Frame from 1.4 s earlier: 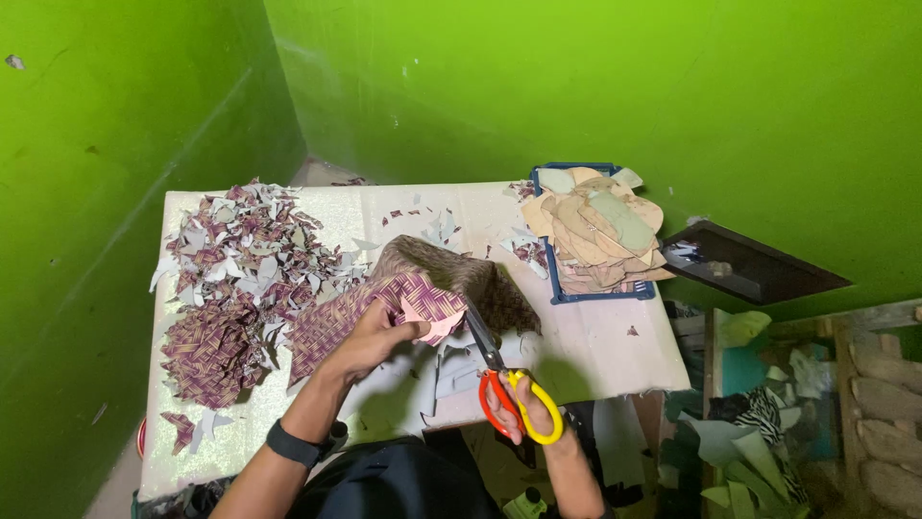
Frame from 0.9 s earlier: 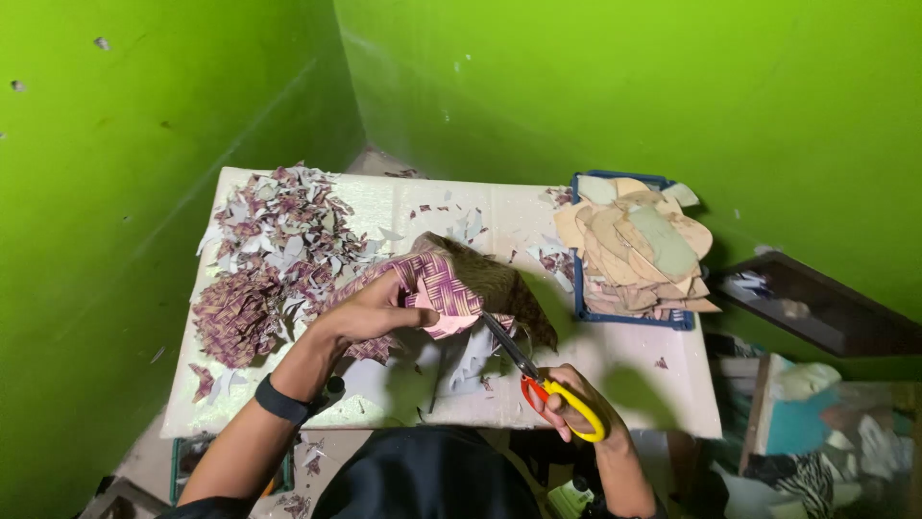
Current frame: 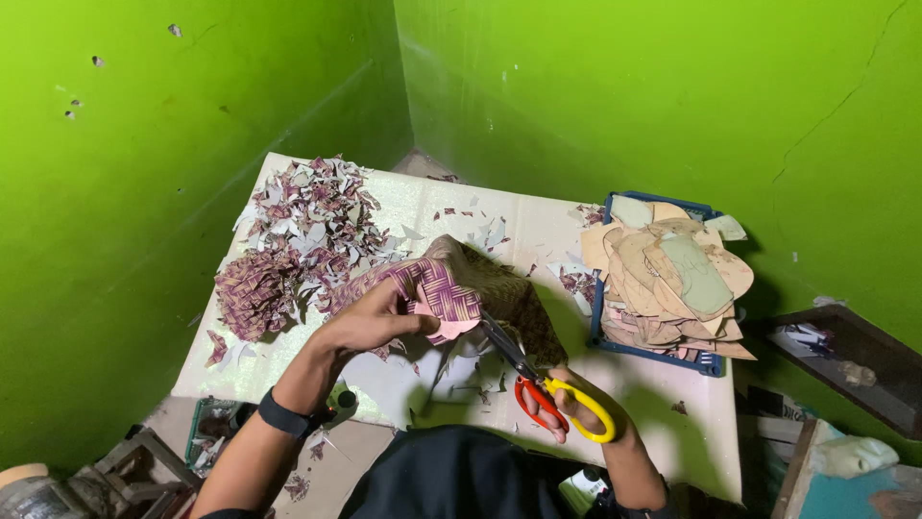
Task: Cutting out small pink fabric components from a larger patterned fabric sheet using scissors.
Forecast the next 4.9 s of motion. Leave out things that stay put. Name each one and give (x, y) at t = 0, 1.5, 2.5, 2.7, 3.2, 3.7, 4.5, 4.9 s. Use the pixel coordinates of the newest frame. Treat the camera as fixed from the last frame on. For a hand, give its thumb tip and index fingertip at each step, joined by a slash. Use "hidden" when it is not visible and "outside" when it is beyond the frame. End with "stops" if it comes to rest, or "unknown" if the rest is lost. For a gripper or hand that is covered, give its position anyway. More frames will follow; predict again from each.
scissors with red and yellow handles: (530, 375) (553, 383) (545, 379) (548, 381) (542, 383) (539, 387) (496, 378) (445, 380)
purple patterned fabric sheet: (454, 296) (471, 307) (461, 307) (463, 310) (460, 306) (469, 309) (436, 305) (411, 301)
small pink template with fabric cutout: (448, 323) (458, 360) (462, 366) (464, 368) (487, 364) (500, 369) (482, 347) (404, 351)
left hand: (429, 325)/(438, 307) (447, 362)/(462, 346) (454, 366)/(463, 345) (458, 372)/(473, 345) (485, 374)/(491, 345) (496, 378)/(502, 350) (474, 357)/(471, 355) (397, 359)/(422, 322)
right hand: (566, 395)/(533, 407) (578, 425)/(573, 389) (575, 426)/(562, 388) (544, 404)/(560, 395) (542, 405)/(544, 402) (551, 415)/(527, 387) (517, 414)/(482, 396) (458, 409)/(436, 398)

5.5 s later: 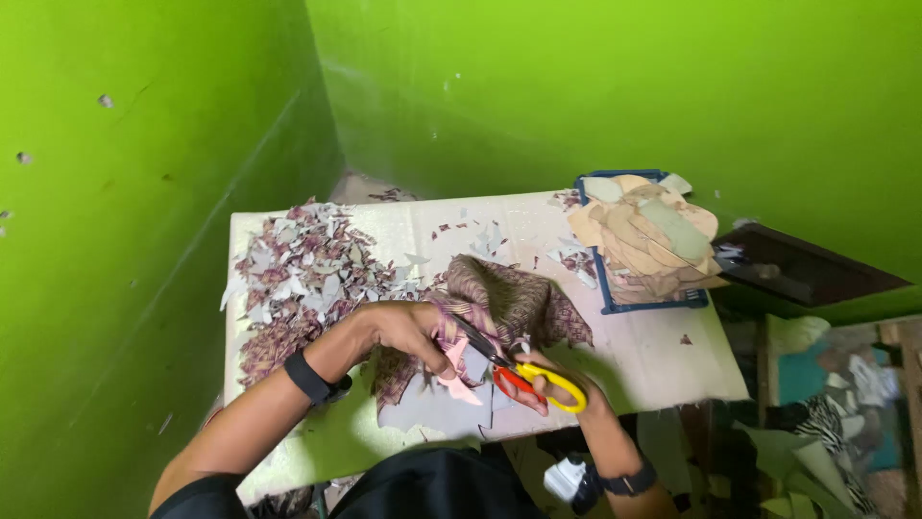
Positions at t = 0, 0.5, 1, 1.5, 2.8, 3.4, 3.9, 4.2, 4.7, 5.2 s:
scissors with red and yellow handles: (506, 363) (500, 331) (491, 343) (496, 359) (504, 288) (538, 289) (558, 278) (543, 273) (574, 292) (540, 296)
purple patterned fabric sheet: (490, 310) (481, 304) (466, 310) (474, 311) (455, 308) (438, 365) stops
small pink template with fabric cutout: (454, 369) (433, 321) (407, 338) (411, 347) (411, 341) (429, 287) (445, 294) (438, 298) (471, 313) (461, 322)
left hand: (444, 377)/(465, 369) (430, 322)/(448, 294) (400, 345)/(440, 317) (399, 358)/(439, 323) (400, 363)/(427, 319) (430, 300)/(406, 250) (444, 308)/(416, 264) (434, 317)/(418, 278) (455, 337)/(450, 293) (460, 331)/(456, 320)
right hand: (543, 377)/(513, 389) (541, 377)/(511, 384) (522, 366)/(499, 370) (519, 384)/(503, 380) (517, 302)/(500, 319) (482, 325)/(492, 304) (488, 294)/(507, 283) (472, 295)/(494, 279) (501, 306)/(527, 297) (482, 313)/(507, 305)

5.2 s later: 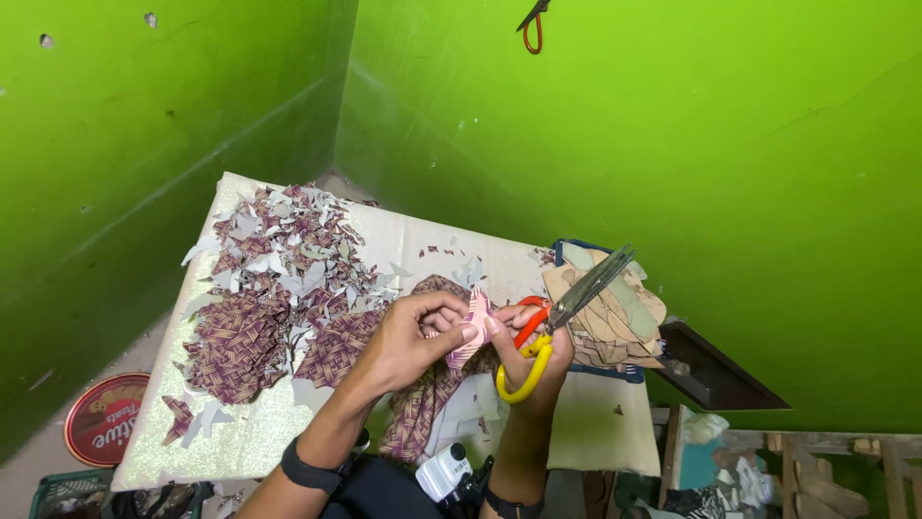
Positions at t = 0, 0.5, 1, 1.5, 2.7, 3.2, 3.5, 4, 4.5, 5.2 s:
scissors with red and yellow handles: (550, 321) (549, 317) (552, 317) (552, 321) (517, 370) (520, 375) stops
small pink template with fabric cutout: (473, 326) (472, 326) (471, 330) (477, 323) (492, 264) (495, 272) (490, 274) (487, 277) stops
left hand: (472, 333)/(467, 323) (472, 336)/(467, 328) (473, 331)/(466, 330) (478, 342)/(475, 324) (499, 274)/(491, 253) (502, 283)/(495, 264) (501, 288)/(494, 268) (498, 286)/(491, 270) (497, 292)/(490, 273) (498, 300)/(492, 276)
right hand: (492, 323)/(519, 321) (490, 325)/(514, 320) (495, 324)/(519, 323) (496, 329)/(520, 328) (519, 389)/(489, 360) (523, 390)/(487, 370) (510, 387)/(486, 370) (520, 390)/(492, 381) (514, 395)/(493, 387) (505, 394)/(505, 400)

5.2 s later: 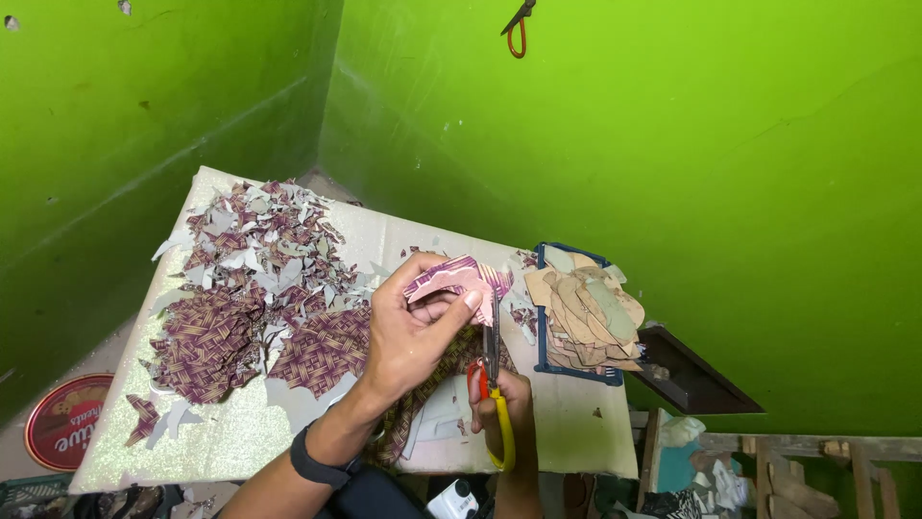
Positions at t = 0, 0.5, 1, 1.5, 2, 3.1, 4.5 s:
scissors with red and yellow handles: (491, 379) (493, 378) (496, 373) (502, 372) (496, 375) (500, 373) (506, 368)
small pink template with fabric cutout: (461, 281) (462, 286) (469, 288) (475, 291) (476, 290) (482, 295) (484, 307)
left hand: (473, 297)/(467, 273) (478, 302)/(472, 279) (483, 304)/(478, 280) (488, 309)/(488, 286) (484, 311)/(487, 287) (487, 320)/(487, 303) (476, 339)/(480, 328)
right hand: (479, 394)/(479, 401) (482, 393)/(475, 396) (495, 390)/(478, 400) (487, 379)/(483, 394) (500, 385)/(480, 388) (489, 384)/(482, 393) (504, 395)/(489, 392)

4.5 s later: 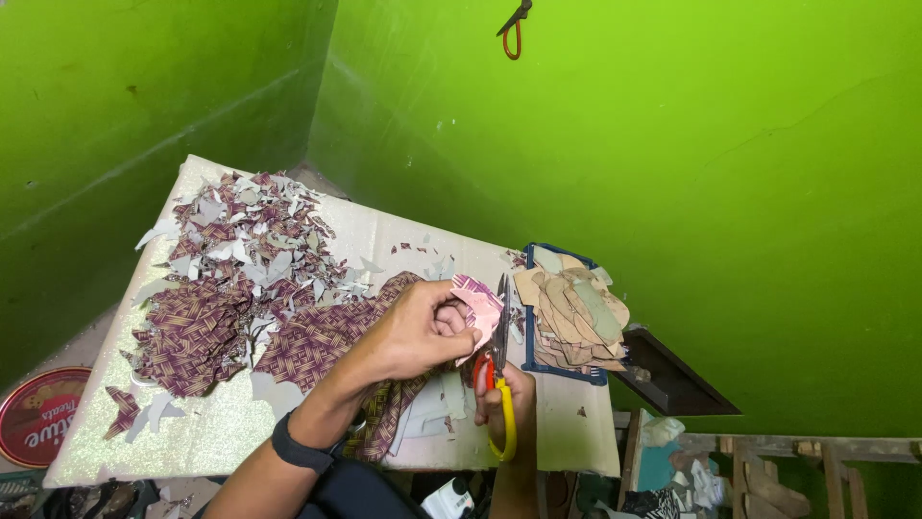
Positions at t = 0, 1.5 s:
scissors with red and yellow handles: (498, 368) (530, 365)
left hand: (472, 337)/(476, 327) (493, 322)/(483, 321)
right hand: (496, 394)/(479, 391) (506, 373)/(507, 373)

